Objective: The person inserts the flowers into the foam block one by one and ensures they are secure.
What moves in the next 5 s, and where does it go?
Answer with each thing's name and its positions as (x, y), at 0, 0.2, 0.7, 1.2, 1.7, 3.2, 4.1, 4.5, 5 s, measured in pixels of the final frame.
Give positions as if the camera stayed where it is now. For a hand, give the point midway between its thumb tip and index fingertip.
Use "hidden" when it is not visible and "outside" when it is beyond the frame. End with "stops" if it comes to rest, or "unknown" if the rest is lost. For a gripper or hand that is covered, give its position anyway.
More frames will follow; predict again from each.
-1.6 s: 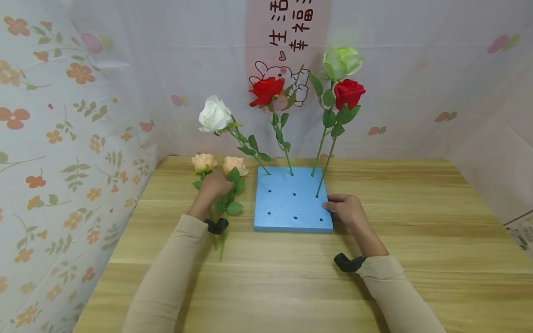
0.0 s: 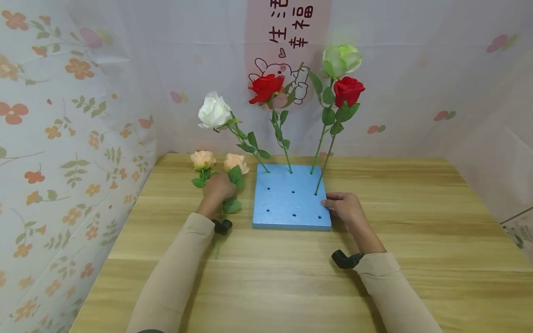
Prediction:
large peach rose: (231, 188) (227, 177) (206, 156) (170, 145) (177, 152) (223, 162) (231, 163) (232, 162) (227, 165)
left hand: (231, 187) (227, 182) (208, 153) (178, 141) (188, 146) (229, 171) (234, 172) (231, 172) (223, 162)

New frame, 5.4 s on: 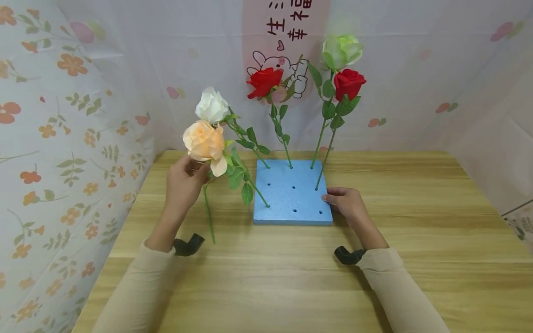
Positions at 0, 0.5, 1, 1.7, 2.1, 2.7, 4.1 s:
small peach rose: (205, 187) (205, 187) (205, 184) (206, 182) (203, 182) (187, 156) hidden
left hand: (209, 163) (204, 184) (206, 203) (204, 206) (204, 201) (205, 177) unknown

